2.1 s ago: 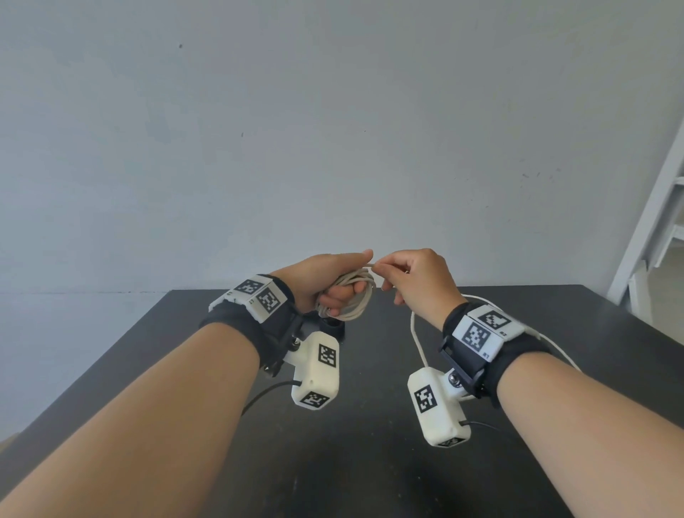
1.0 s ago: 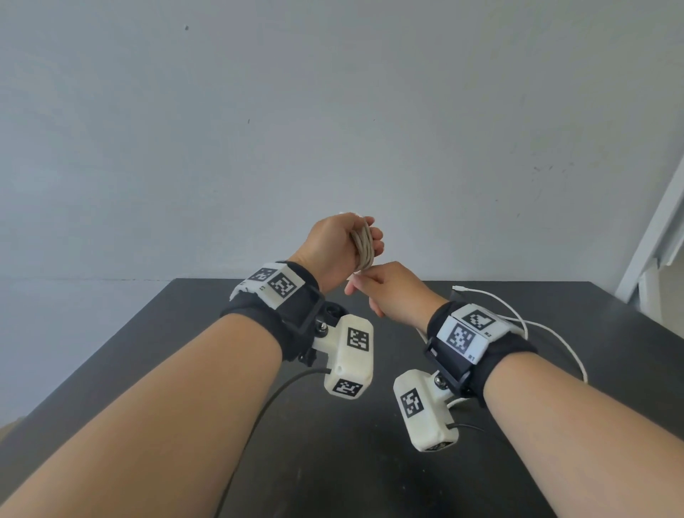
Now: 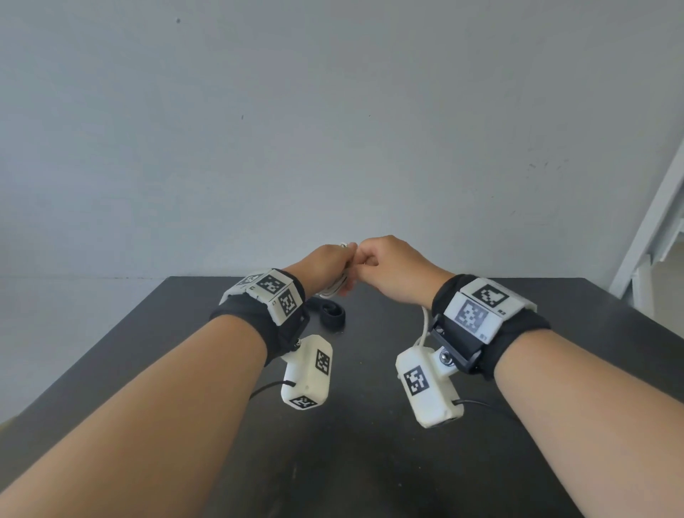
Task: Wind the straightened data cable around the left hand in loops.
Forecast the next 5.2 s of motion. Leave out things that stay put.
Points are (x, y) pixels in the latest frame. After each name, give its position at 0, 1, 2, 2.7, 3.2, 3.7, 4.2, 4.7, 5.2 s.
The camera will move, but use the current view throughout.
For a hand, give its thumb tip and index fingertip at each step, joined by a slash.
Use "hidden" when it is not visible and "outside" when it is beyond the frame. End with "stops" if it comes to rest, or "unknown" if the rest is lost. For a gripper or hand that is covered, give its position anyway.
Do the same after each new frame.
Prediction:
white data cable: (339, 280) (366, 259) (344, 241) (334, 293) (339, 262) (347, 289) (367, 248) (355, 244) (337, 265)
left hand: (354, 245)/(356, 273) (370, 213)/(373, 263) (354, 234)/(362, 241) (352, 285)/(351, 302) (357, 275)/(346, 285) (363, 255)/(356, 291) (373, 210)/(380, 236) (374, 241)/(374, 231) (354, 259)/(359, 269)
right hand: (351, 269)/(352, 276) (402, 252)/(392, 265) (344, 291)/(351, 306) (352, 285)/(364, 281) (371, 253)/(364, 264) (371, 252)/(372, 263) (376, 275)/(378, 298) (350, 303)/(368, 311) (364, 288)/(370, 300)

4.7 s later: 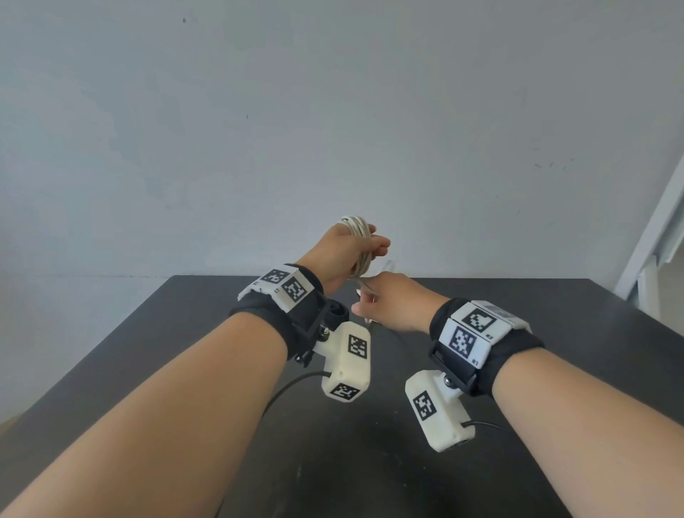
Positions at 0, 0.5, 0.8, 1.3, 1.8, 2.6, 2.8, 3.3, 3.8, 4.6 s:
white data cable: (360, 244) (342, 265) (349, 292) (351, 296) (360, 273) (361, 251) (351, 241) (340, 306) (337, 298) (332, 284)
left hand: (379, 240)/(378, 231) (358, 259)/(364, 269) (361, 246)/(370, 291) (366, 245)/(365, 300) (367, 228)/(371, 270) (369, 228)/(377, 242) (364, 229)/(376, 249) (359, 289)/(363, 307) (372, 303)/(336, 304) (351, 270)/(340, 281)
right hand: (354, 303)/(373, 311) (369, 288)/(374, 300) (365, 279)/(374, 286) (373, 262)/(372, 265) (379, 262)/(370, 271) (366, 287)/(359, 302) (363, 289)/(360, 305) (354, 308)/(366, 305) (386, 299)/(389, 307) (421, 262)/(425, 282)

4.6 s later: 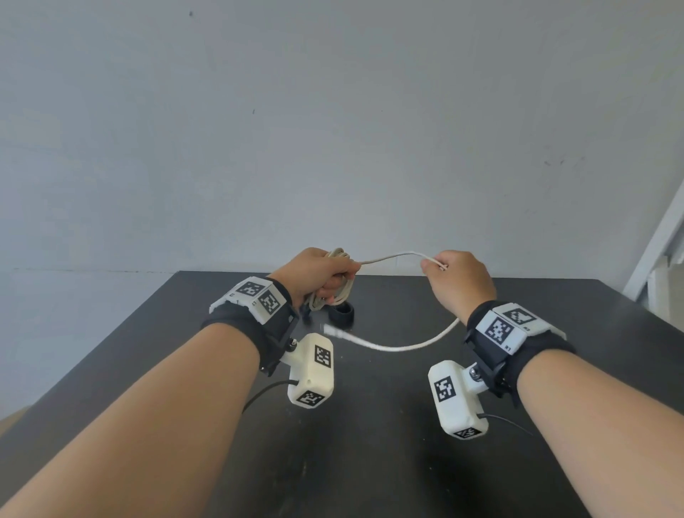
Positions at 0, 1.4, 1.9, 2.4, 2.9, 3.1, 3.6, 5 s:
white data cable: (338, 282) (359, 299) (378, 274) (380, 252) (363, 239) (351, 240) (352, 298) (374, 262)
left hand: (357, 267)/(346, 279) (385, 287)/(368, 299) (387, 253)/(406, 266) (384, 230)/(400, 234) (379, 232)/(391, 254) (371, 247)/(376, 271) (368, 255)/(375, 297) (368, 220)/(396, 251)
right hand: (428, 260)/(432, 281) (390, 259)/(386, 263) (391, 272)/(378, 284) (377, 280)/(370, 298) (378, 285)/(374, 302) (375, 284)/(377, 297) (369, 270)/(377, 278) (387, 263)/(382, 281)

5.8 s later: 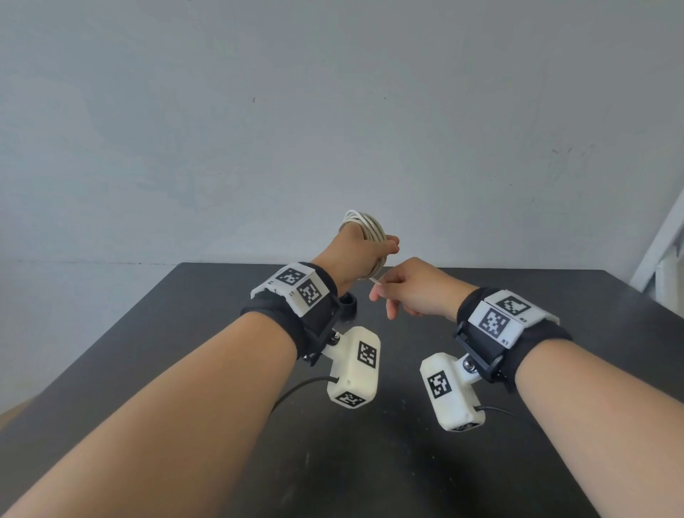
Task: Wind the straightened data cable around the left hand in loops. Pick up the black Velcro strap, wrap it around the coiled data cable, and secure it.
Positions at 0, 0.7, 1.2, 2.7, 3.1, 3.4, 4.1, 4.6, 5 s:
white data cable: (370, 235) (365, 270) (331, 261) (343, 295) (340, 294) (321, 291) (335, 292) (354, 306) (347, 303)
black Velcro strap: (347, 307) (347, 307) (347, 307) (368, 305) (379, 312) (381, 307) (398, 303) (377, 294) (376, 300)
left hand: (394, 244)/(394, 246) (370, 303)/(369, 290) (350, 268)/(336, 282) (373, 286)/(367, 292) (366, 282)/(356, 283) (342, 287)/(334, 281) (365, 292)/(353, 290) (378, 317)/(373, 308) (369, 308)/(366, 304)
right hand: (378, 285)/(371, 299) (380, 278)/(380, 275) (378, 268)/(377, 275) (372, 298)/(371, 300) (380, 302)/(368, 299) (381, 311)/(378, 315) (410, 285)/(400, 263) (391, 269)/(394, 250) (395, 288)/(388, 275)

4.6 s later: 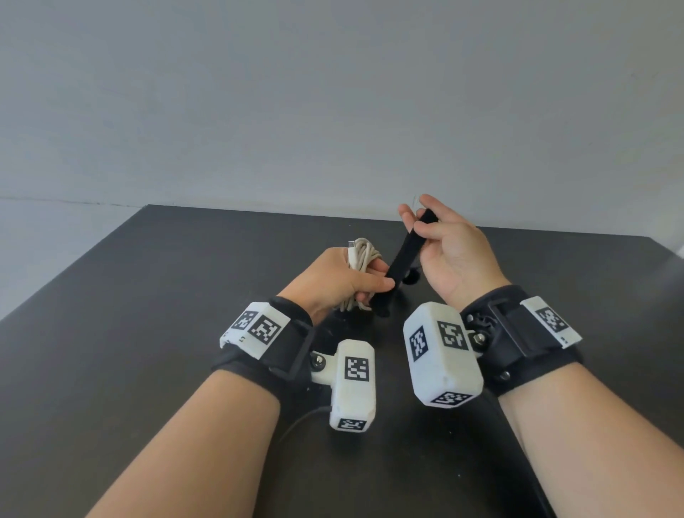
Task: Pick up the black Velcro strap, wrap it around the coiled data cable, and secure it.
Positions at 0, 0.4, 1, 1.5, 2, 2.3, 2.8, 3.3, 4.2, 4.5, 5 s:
white data cable: (360, 269) (351, 265) (342, 273) (348, 276) (355, 275) (362, 282) (378, 284) (381, 287) (380, 295) (378, 292) (363, 288)
black Velcro strap: (405, 260) (402, 268) (382, 254) (378, 271) (386, 290) (392, 290) (409, 292) (409, 290) (399, 300) stops
left hand: (391, 284)/(385, 273) (380, 273)/(376, 267) (341, 205)/(357, 259) (326, 212)/(372, 255) (372, 264)/(377, 268) (372, 280)/(383, 273) (388, 273)/(406, 278) (387, 250)/(388, 248) (403, 270)/(385, 293) (389, 252)/(382, 265) (372, 249)/(377, 243)
right hand: (411, 224)/(415, 199) (413, 249)/(406, 231) (378, 249)/(377, 254) (363, 239)/(362, 244) (358, 249)/(365, 262) (368, 261)/(368, 225) (383, 262)/(382, 254) (385, 251)/(388, 250) (373, 251)/(371, 253) (380, 249)/(381, 247) (387, 259)/(390, 244)

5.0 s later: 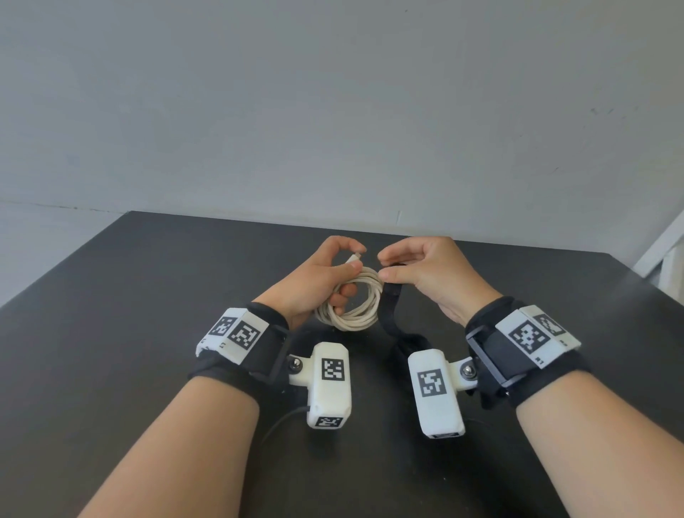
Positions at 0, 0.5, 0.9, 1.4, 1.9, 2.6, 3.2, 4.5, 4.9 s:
white data cable: (352, 299) (358, 308) (356, 309) (360, 308) (353, 306) (360, 296) (365, 299) (365, 304) (367, 319)
black Velcro strap: (389, 310) (382, 310) (374, 309) (366, 315) (364, 314) (372, 308) (368, 299) (365, 292) (377, 280)
left hand: (361, 262)/(366, 256) (373, 269)/(380, 280) (372, 278)/(370, 286) (370, 255)/(365, 267) (355, 244)/(355, 266) (365, 252)/(362, 255) (368, 250)/(368, 257) (379, 249)/(361, 273) (381, 263)/(382, 287)
right hand: (375, 272)/(378, 257) (366, 259)/(377, 254) (380, 244)/(377, 246) (364, 261)/(366, 251) (361, 259)/(360, 250) (364, 296)/(362, 282) (366, 305)/(360, 292) (392, 236)/(363, 273) (393, 251)/(395, 240)

